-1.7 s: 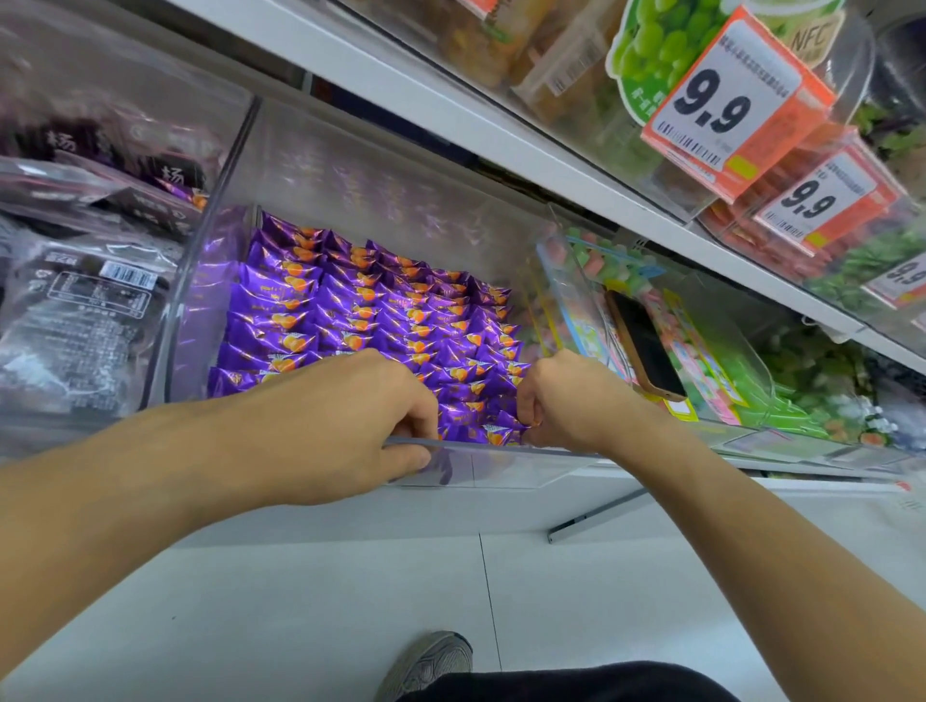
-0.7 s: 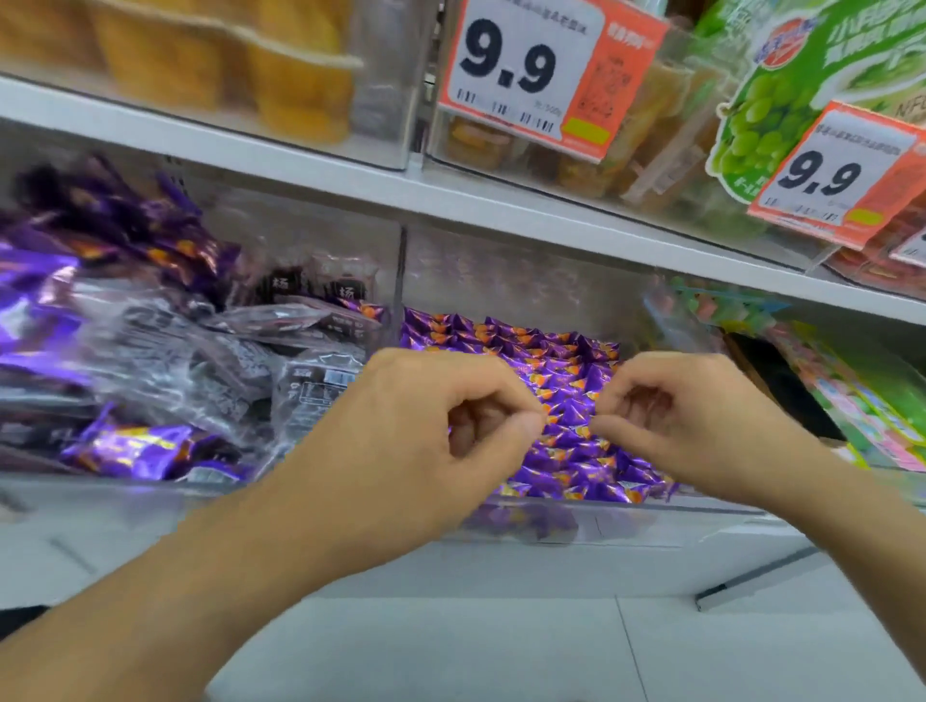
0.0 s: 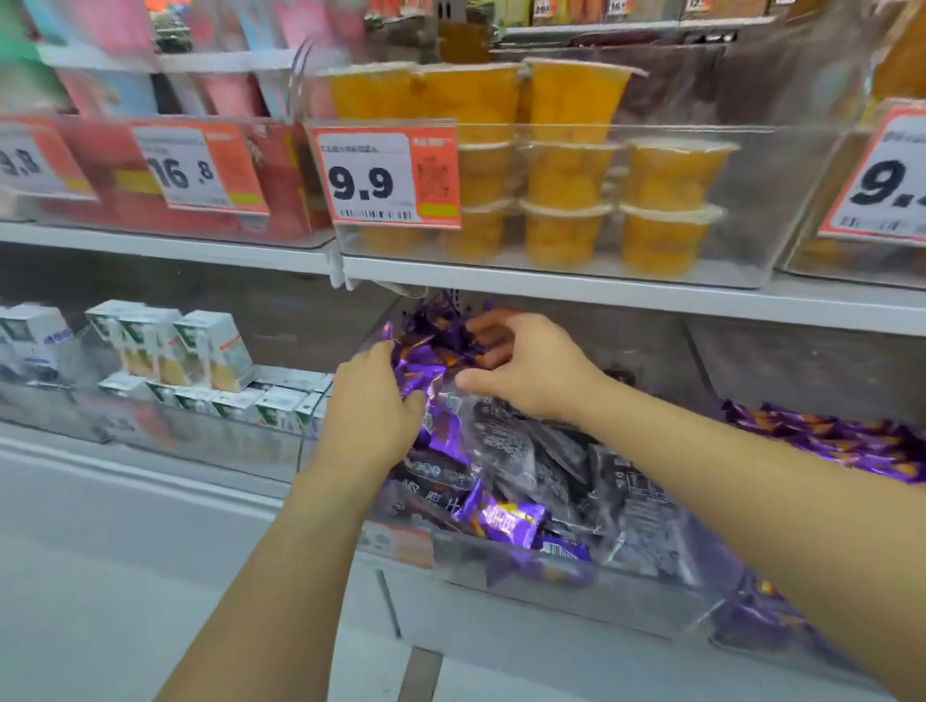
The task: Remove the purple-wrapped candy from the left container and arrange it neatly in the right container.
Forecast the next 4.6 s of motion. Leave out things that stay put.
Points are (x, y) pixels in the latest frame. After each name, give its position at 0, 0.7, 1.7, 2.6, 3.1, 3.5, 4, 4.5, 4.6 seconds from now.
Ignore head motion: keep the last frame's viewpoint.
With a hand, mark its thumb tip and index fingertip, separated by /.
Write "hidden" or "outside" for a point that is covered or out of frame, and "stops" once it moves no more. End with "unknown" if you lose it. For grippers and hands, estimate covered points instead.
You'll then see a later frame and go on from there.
purple-wrapped candy: hidden (361, 407) (765, 427) outside outside outside outside outside outside
purple-wrapped candy: hidden (423, 366) (829, 434) outside outside outside outside outside outside
left hand: (419, 392)/(398, 356) (361, 393)/(341, 357) (760, 440)/(731, 427) outside outside outside outside outside outside
right hand: (452, 378)/(465, 332) (448, 341)/(443, 347) (835, 489)/(897, 431) outside outside outside outside outside outside

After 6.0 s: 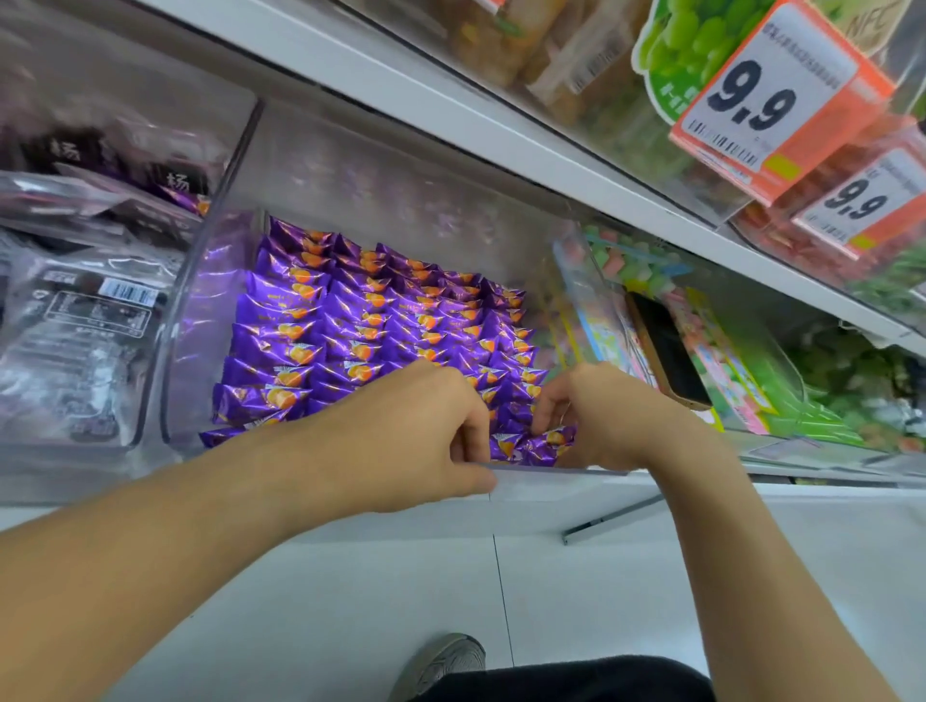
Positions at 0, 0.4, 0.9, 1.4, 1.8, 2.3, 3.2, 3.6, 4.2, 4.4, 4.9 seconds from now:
purple-wrapped candy: hidden hidden hidden hidden hidden hidden outside outside outside (72, 249) (91, 255)
purple-wrapped candy: hidden hidden hidden hidden hidden hidden outside outside (195, 290) (290, 290) (205, 268)
left hand: (502, 473)/(480, 469) (502, 476)/(477, 473) (477, 470)/(452, 474) (473, 472)/(450, 476) (371, 335)/(372, 350) outside outside outside outside (116, 313)/(44, 231) (154, 339)/(169, 256)
right hand: (561, 460)/(538, 436) (581, 458)/(565, 437) (550, 442)/(549, 448) (531, 453)/(549, 448) (410, 362)/(411, 356) outside outside outside (241, 284)/(238, 259) (332, 297)/(336, 239) (208, 336)/(264, 314)

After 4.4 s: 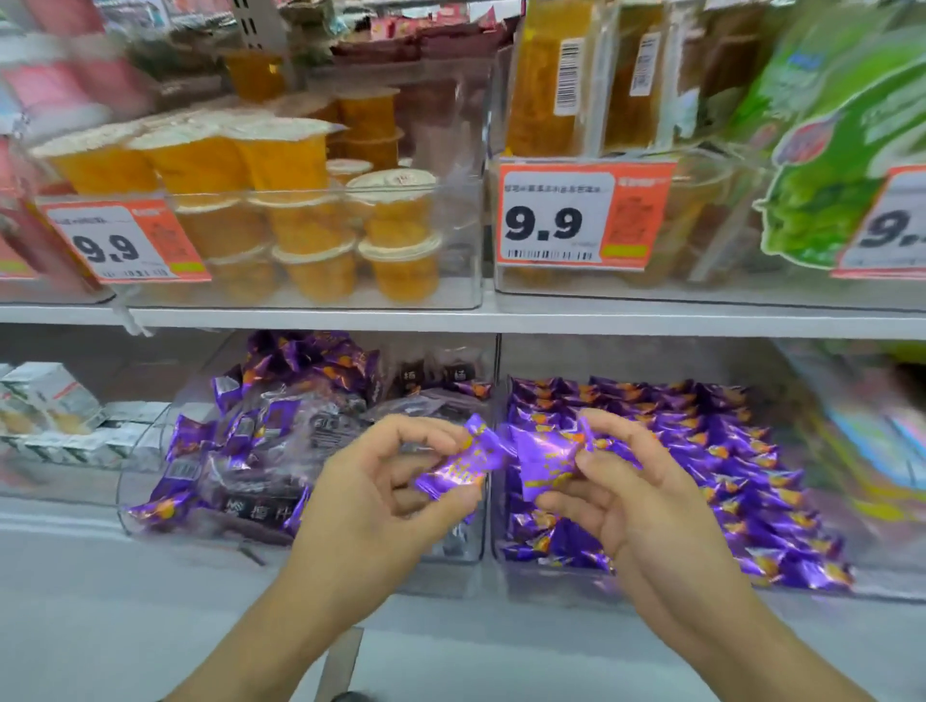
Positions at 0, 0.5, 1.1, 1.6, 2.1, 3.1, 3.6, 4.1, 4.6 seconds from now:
purple-wrapped candy: (463, 463) (466, 463) (469, 487) (535, 464) (577, 388) (533, 369) (531, 373) hidden hidden
purple-wrapped candy: (550, 456) (514, 466) (511, 527) (560, 501) (582, 392) (539, 377) (537, 379) hidden hidden
left hand: (483, 492)/(453, 457) (498, 502)/(493, 453) (486, 478)/(503, 489) (545, 452)/(550, 459) (514, 496)/(490, 453) (509, 480)/(490, 457) (510, 481)/(488, 453) (388, 429)/(387, 426) (288, 436)/(276, 429)
right hand: (576, 456)/(571, 418) (530, 505)/(543, 479) (484, 548)/(510, 510) (537, 521)/(553, 465) (575, 411)/(589, 377) (538, 380)/(551, 368) (548, 373)/(553, 363) (470, 395)/(471, 378) (299, 418)/(308, 366)

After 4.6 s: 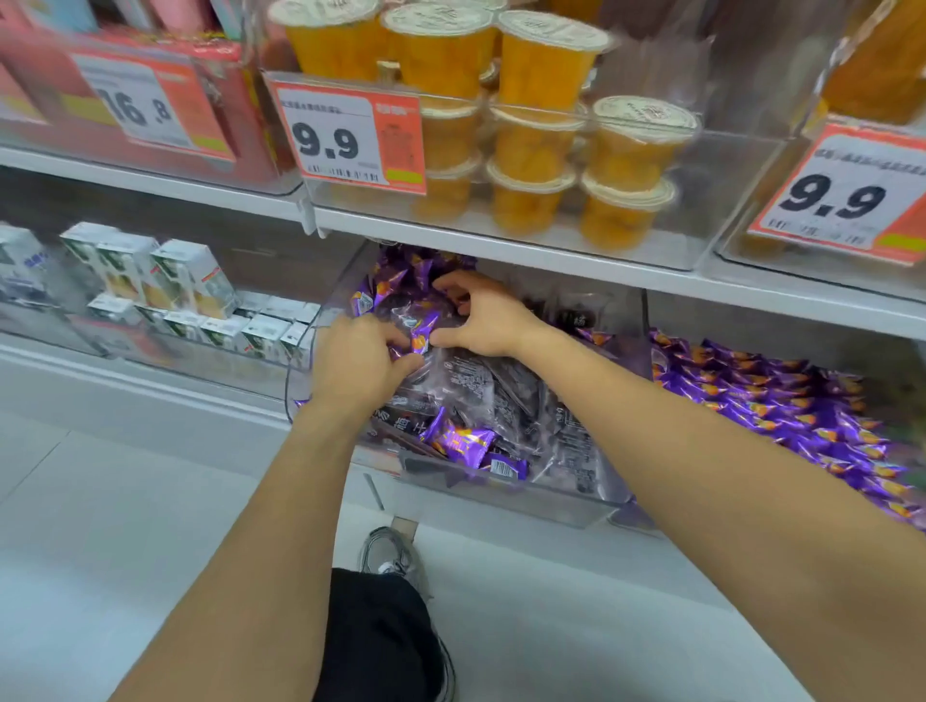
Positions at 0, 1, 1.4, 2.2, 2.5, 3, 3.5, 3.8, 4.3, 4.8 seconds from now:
purple-wrapped candy: hidden (656, 354) (656, 354) (656, 354) (656, 354) (656, 354) (650, 330) stops
purple-wrapped candy: (409, 344) (573, 400) (683, 458) (743, 461) (721, 463) (636, 417) (621, 413) (625, 419) stops
purple-wrapped candy: (427, 327) (650, 389) (734, 427) (756, 448) hidden hidden hidden hidden hidden hidden
left hand: (423, 355)/(409, 346) (580, 385)/(584, 386) (676, 436)/(725, 440) (733, 423)/(747, 438) (704, 422)/(723, 438) (629, 374)/(637, 410) (614, 367)/(620, 398) (618, 372)/(618, 405) stops
right hand: (431, 339)/(436, 288) (664, 390)/(640, 387) (740, 453)/(739, 424) (767, 463)/(763, 423) (736, 464)/(742, 429) (671, 375)/(691, 336) (682, 320)/(663, 323) (672, 315)/(676, 316) (649, 367)/(652, 346) (664, 339)/(667, 334)

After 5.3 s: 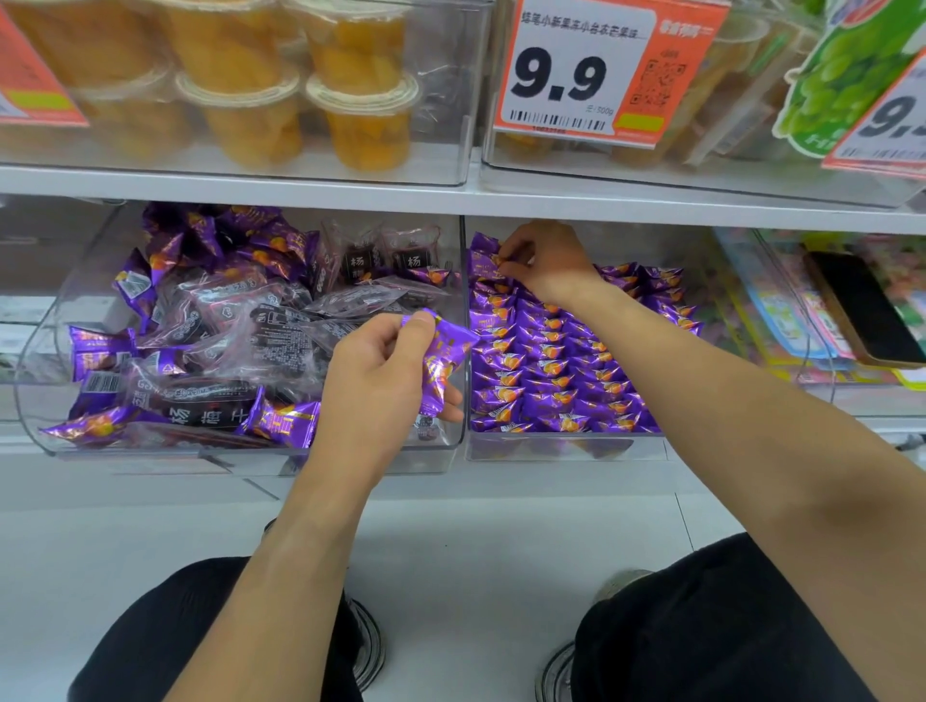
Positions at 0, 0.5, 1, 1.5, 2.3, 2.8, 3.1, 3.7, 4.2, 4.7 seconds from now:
purple-wrapped candy: (444, 360) (407, 325) (491, 313) (498, 276) (501, 282) (495, 281) (492, 277) (490, 278) (489, 284) (491, 286)
left hand: (423, 315)/(439, 346) (385, 294)/(411, 311) (458, 308)/(462, 283) (480, 364)/(465, 334) (467, 349)/(464, 335) stops
right hand: (504, 267)/(504, 261) (469, 317)/(478, 295) (469, 352)/(485, 297) (493, 299)/(495, 266) (495, 312)/(500, 264) (489, 307)/(507, 255) (489, 306)/(496, 261) (495, 302)/(499, 274) (493, 306)/(498, 278) (503, 295)/(514, 269)

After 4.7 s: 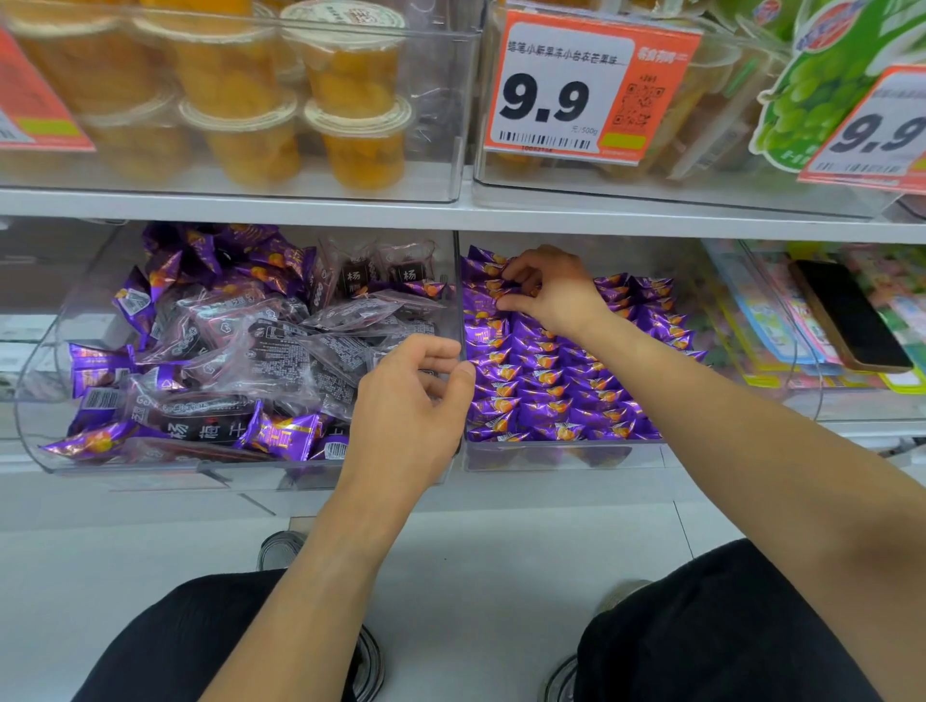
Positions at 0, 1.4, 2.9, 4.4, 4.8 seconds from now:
left hand: (464, 359)/(460, 347) (464, 362)/(459, 348) (465, 363)/(460, 352) (475, 376)/(459, 352) (474, 377)/(459, 354)
right hand: (498, 307)/(507, 281) (515, 275)/(513, 256) (504, 265)/(505, 267) (492, 317)/(504, 297) (503, 303)/(501, 290)

